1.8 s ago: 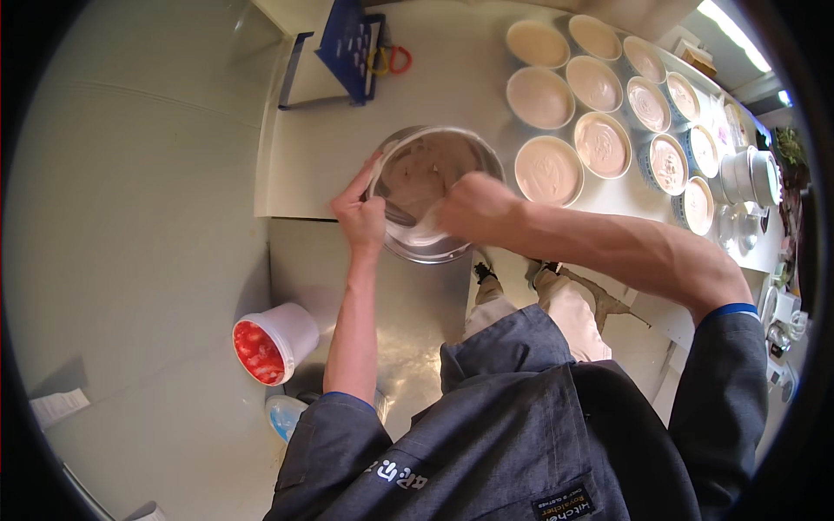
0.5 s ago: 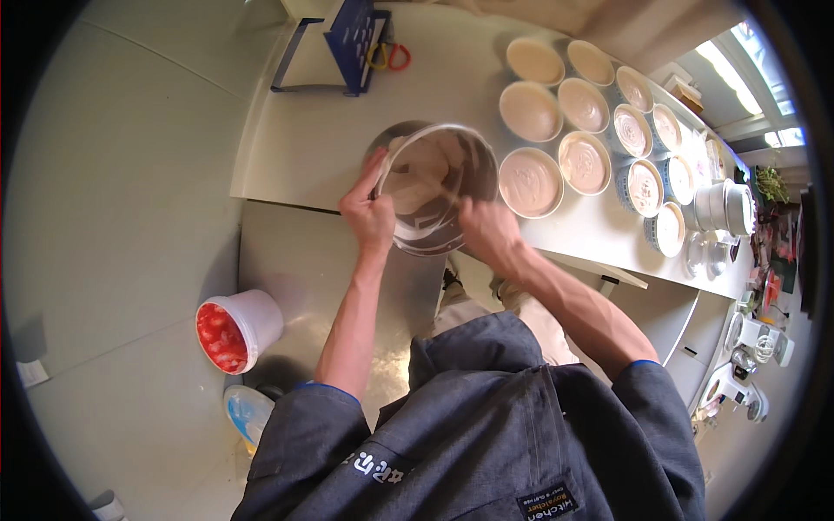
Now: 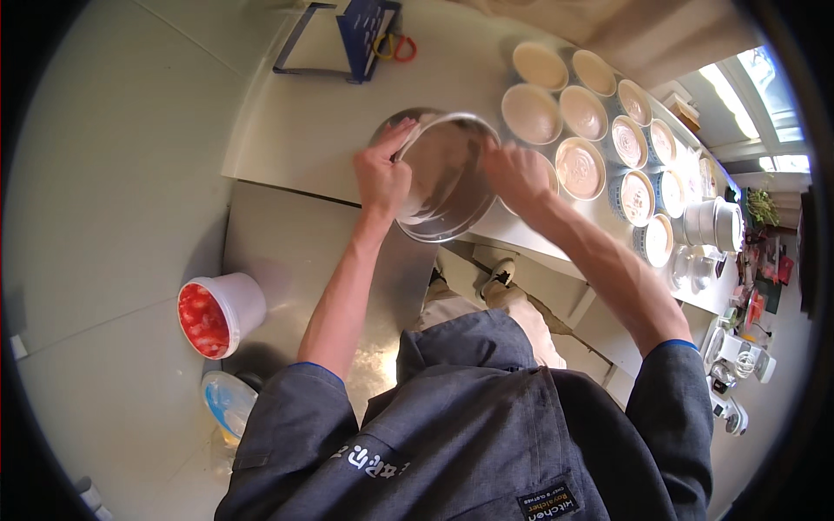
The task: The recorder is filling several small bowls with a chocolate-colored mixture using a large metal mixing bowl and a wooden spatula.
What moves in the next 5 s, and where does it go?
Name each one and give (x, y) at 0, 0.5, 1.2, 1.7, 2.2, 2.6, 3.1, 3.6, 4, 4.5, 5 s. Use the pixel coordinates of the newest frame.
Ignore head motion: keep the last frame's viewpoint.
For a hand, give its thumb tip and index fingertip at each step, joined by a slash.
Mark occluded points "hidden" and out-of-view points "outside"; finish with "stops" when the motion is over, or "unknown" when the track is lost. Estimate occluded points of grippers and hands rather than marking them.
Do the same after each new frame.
large metal mixing bowl: (439, 175) (430, 178) (425, 170) (431, 170) (419, 166) (411, 160) (415, 161) (423, 159) (502, 139) (582, 127) (595, 135)
wooden-handled spatula: (472, 163) (444, 238) (446, 186) (437, 188) (415, 187) (428, 168) (450, 178) (450, 189) (532, 142) (566, 131) (580, 120)
left hand: (393, 159)/(414, 122) (379, 189)/(379, 145) (369, 180)/(367, 134) (371, 172)/(372, 128) (356, 160)/(362, 124) (355, 136)/(353, 116) (365, 121)/(354, 132) (377, 115)/(384, 111) (465, 81)/(478, 74) (544, 73)/(554, 82) (569, 90)/(576, 100)
right hand: (489, 170)/(491, 166) (480, 254)/(482, 259) (465, 211)/(463, 205) (452, 202)/(454, 200) (445, 203)/(449, 207) (445, 204)/(447, 207) (471, 219)/(471, 212) (475, 234)/(475, 220) (559, 199)/(554, 180) (591, 170)/(586, 163) (601, 151)/(595, 146)

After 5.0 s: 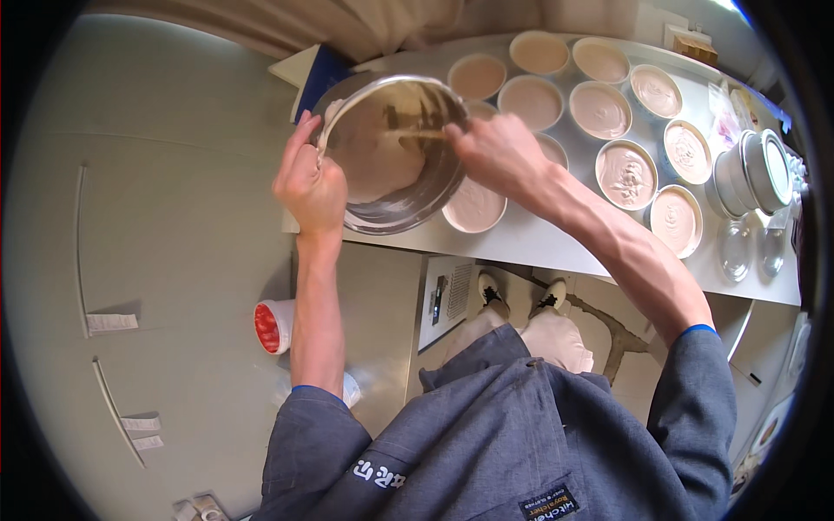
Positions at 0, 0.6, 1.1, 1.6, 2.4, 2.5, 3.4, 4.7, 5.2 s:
large metal mixing bowl: (390, 152) (407, 156) (414, 150) (424, 145) (427, 129) (441, 118) (522, 87) (540, 90) (635, 84)
wooden-handled spatula: (422, 133) (463, 176) (451, 162) (481, 172) (474, 126) (491, 116) (567, 110) (582, 150) (715, 166)
left hand: (310, 153)/(323, 153) (345, 155)/(355, 145) (350, 149)/(360, 148) (363, 140)/(373, 136) (360, 119)/(367, 113) (373, 104)/(379, 101) (457, 43)/(465, 44) (485, 43)/(497, 41) (583, 28)/(588, 34)
right hand: (466, 148)/(468, 144) (532, 162)/(507, 161) (497, 154)/(491, 148) (544, 165)/(522, 155) (542, 130)/(517, 122) (563, 126)/(535, 113) (625, 142)/(612, 127) (620, 213)/(615, 186) (728, 208)/(728, 184)

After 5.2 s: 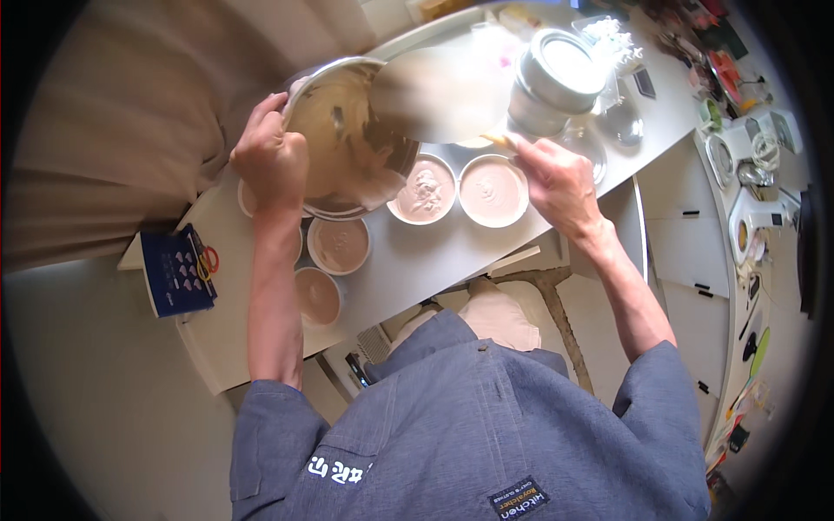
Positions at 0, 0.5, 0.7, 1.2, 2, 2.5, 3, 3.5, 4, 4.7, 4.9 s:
large metal mixing bowl: (349, 137) (386, 120) (389, 122) (366, 127) (296, 170) (262, 249) (258, 292) (258, 288) (259, 276) (294, 243) (316, 214)
wooden-handled spatula: (482, 137) (404, 137) (413, 155) (456, 168) (453, 182) (447, 186) (442, 189) (453, 174) (451, 185) (464, 169) (471, 165)
left hand: (272, 132)/(280, 132) (305, 113)/(318, 109) (310, 112)/(322, 110) (308, 122)/(317, 110) (217, 195)/(222, 179) (195, 301)/(189, 278) (202, 352)/(191, 330) (203, 344)/(192, 321) (204, 330)/(189, 308) (224, 273)/(227, 263) (242, 230)/(246, 225)
right hand: (521, 164)/(507, 142) (465, 134)/(444, 124) (469, 141)/(449, 137) (520, 159)/(498, 153) (499, 190)/(491, 184) (494, 194)/(485, 188) (467, 190)/(470, 190) (487, 176)/(483, 171) (497, 189)/(486, 181) (513, 180)/(503, 170) (520, 182)/(503, 169)

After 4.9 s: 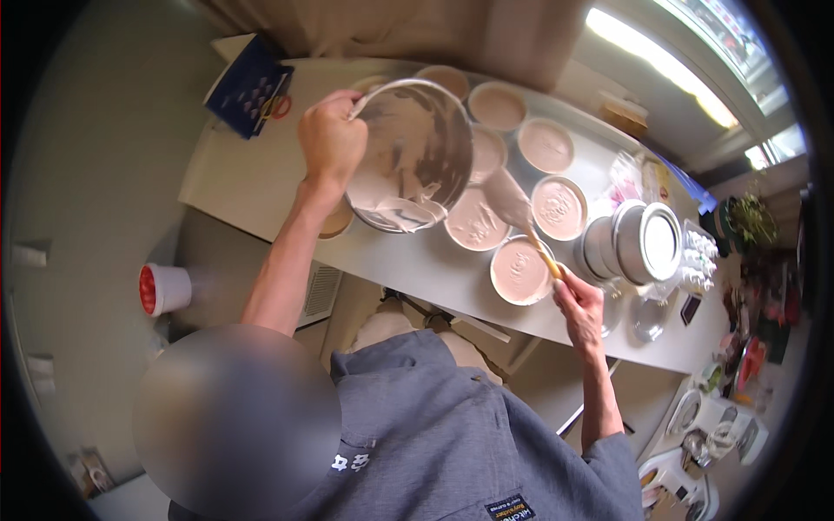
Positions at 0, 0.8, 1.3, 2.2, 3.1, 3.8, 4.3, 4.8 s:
large metal mixing bowl: (407, 155) (459, 142) (486, 136) (506, 94) (453, 63) (492, 95) (506, 120) (519, 116)
wooden-handled spatula: (533, 236) (547, 215) (497, 200) (501, 149) (564, 164) (524, 136) (467, 159) (569, 207)
left hand: (347, 110)/(353, 110) (410, 92)/(419, 92) (452, 91)/(460, 91) (464, 51)/(470, 56) (402, 26)/(410, 25) (448, 47)/(463, 48) (475, 76)/(486, 79) (479, 69)/(480, 74)
right hand: (553, 280)/(550, 260) (577, 270)/(576, 246) (537, 225)/(532, 225) (529, 190)/(519, 186) (572, 204)/(575, 189) (547, 181)/(550, 164) (481, 181)/(478, 179) (570, 261)/(578, 244)

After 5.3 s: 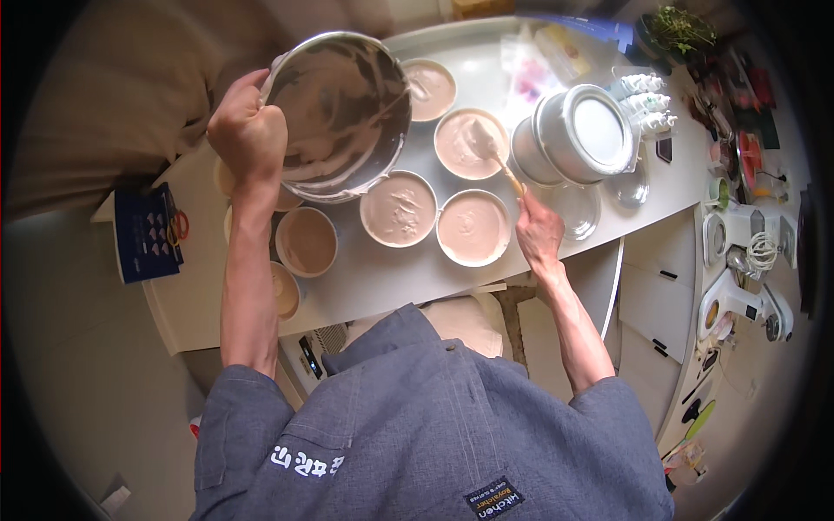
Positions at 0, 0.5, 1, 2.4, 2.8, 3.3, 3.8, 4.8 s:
large metal mixing bowl: (335, 117) (336, 137) (406, 162) (337, 205) (332, 220) (341, 235) (313, 279) (200, 345)
wooden-handled spatula: (503, 165) (516, 160) (447, 157) (494, 248) (504, 244) (516, 246) (368, 253) (219, 346)
left hand: (250, 110)/(266, 87) (254, 122)/(264, 121) (318, 133)/(328, 141) (239, 218)/(247, 206) (237, 236)/(245, 235) (254, 249)/(265, 237) (250, 294)/(258, 285) (178, 389)/(173, 379)
right hand: (523, 203)/(523, 187) (538, 208)/(540, 189) (484, 210)/(473, 184) (533, 289)/(525, 269) (535, 287)/(531, 269) (549, 296)/(548, 276) (405, 265)/(389, 244) (246, 343)/(244, 336)

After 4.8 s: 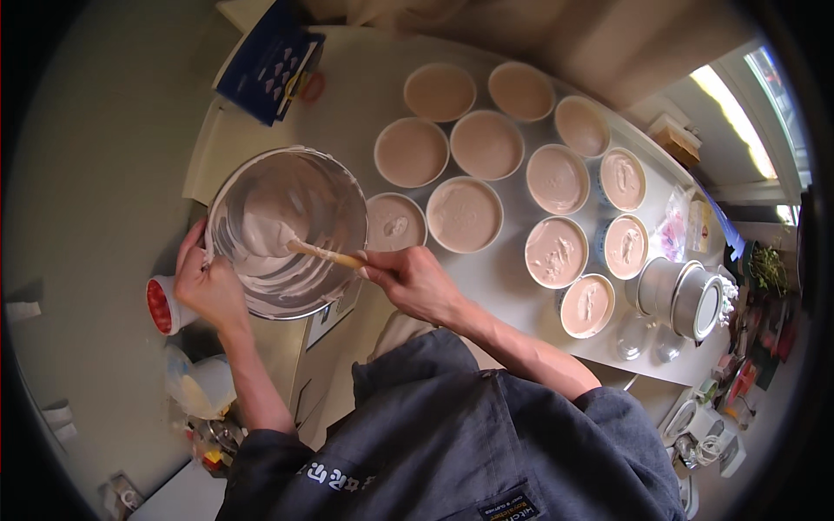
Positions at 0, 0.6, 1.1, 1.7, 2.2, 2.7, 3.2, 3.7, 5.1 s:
large metal mixing bowl: (288, 232) (261, 245) (277, 236) (270, 257) (253, 324) (238, 313) (231, 296) (243, 281) (273, 196)
wooden-handled spatula: (319, 251) (284, 256) (304, 256) (412, 242) (411, 244) (411, 250) (426, 247) (433, 247) (342, 197)
left hand: (213, 263)/(215, 246) (201, 267)/(202, 252) (218, 250)/(221, 233) (213, 274)/(212, 251) (201, 343)/(195, 322) (192, 328)/(188, 311) (186, 305)/(186, 291) (198, 271)/(200, 260) (225, 168)/(233, 154)
right hand: (366, 274)/(359, 261) (321, 275)/(317, 267) (343, 279)/(338, 263) (450, 292)/(443, 267) (452, 278)/(440, 259) (438, 271)/(440, 262) (456, 282)/(453, 265) (463, 293)/(458, 275) (390, 242)/(384, 221)

